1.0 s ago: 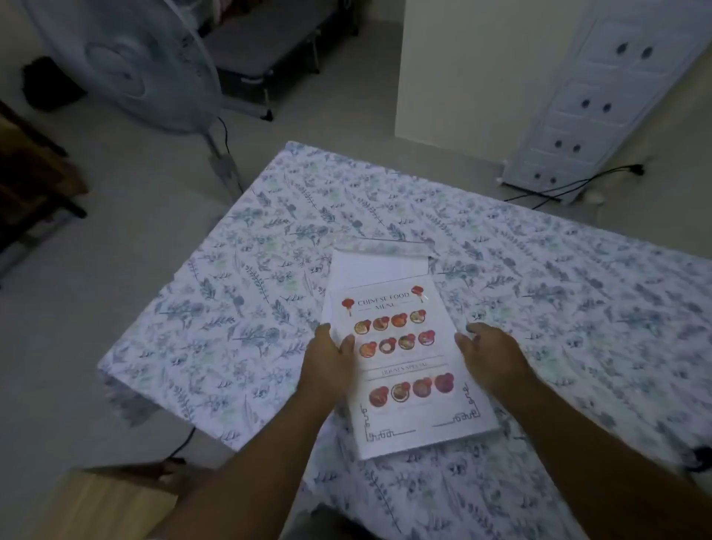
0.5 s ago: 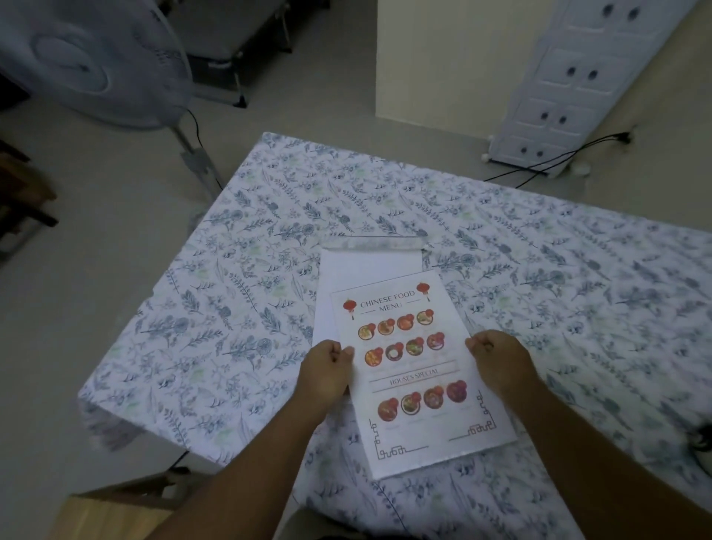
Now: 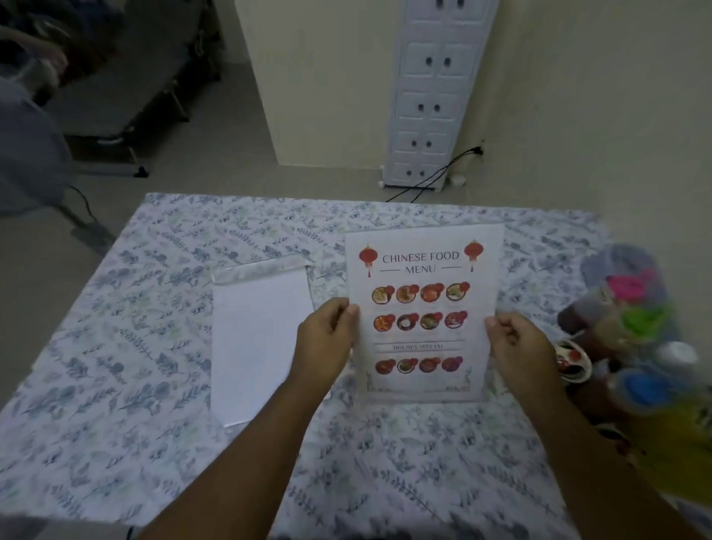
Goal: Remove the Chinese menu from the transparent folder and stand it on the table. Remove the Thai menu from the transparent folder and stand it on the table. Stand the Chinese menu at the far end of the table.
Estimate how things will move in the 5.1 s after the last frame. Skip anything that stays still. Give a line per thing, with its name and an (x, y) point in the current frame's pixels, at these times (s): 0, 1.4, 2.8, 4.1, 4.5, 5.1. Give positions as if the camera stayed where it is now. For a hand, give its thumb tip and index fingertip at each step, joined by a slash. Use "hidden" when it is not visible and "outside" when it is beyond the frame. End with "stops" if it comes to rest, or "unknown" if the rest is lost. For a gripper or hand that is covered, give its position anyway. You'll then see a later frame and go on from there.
Chinese menu in clear acrylic stand: (422, 315) (455, 327) stops
Thai menu in clear acrylic stand: (261, 340) (261, 340) (210, 340) (153, 313) (164, 336) (164, 336)
left hand: (350, 306)/(360, 314) (353, 357)/(347, 332) (156, 351)/(168, 340) (111, 300)/(131, 291) (195, 368)/(178, 333) (371, 354)/(353, 311)
right hand: (492, 319)/(488, 326) (440, 395)/(438, 369) (302, 359)/(295, 339) (254, 304)/(245, 305) (294, 375)/(310, 330) (459, 377)/(489, 343)

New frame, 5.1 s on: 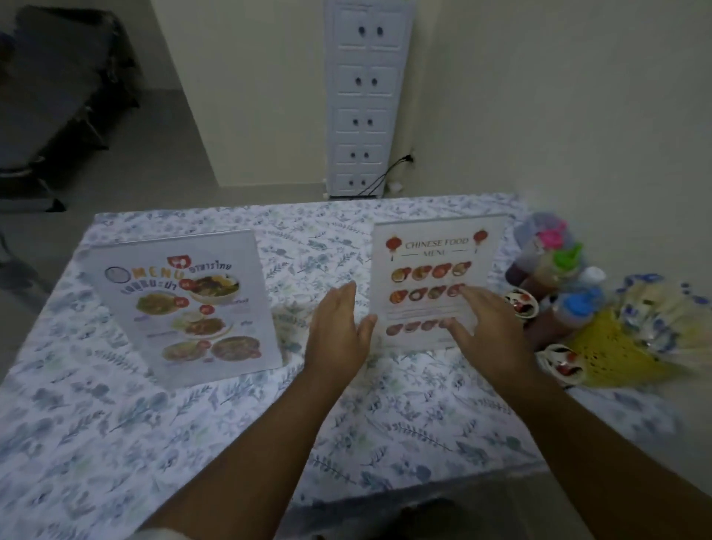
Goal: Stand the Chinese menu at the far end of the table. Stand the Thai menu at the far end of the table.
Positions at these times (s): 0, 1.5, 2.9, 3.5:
Chinese menu in clear acrylic stand: (429, 285) (487, 176) hidden hidden
Thai menu in clear acrylic stand: (194, 311) (194, 311) (194, 311) (90, 194)
left hand: (373, 312)/(350, 281) (460, 166)/(461, 172) (157, 327)/(130, 317) (46, 201)/(68, 212)
right hand: (448, 318)/(465, 289) (532, 169)/(528, 175) (281, 308)/(287, 286) (179, 210)/(172, 214)

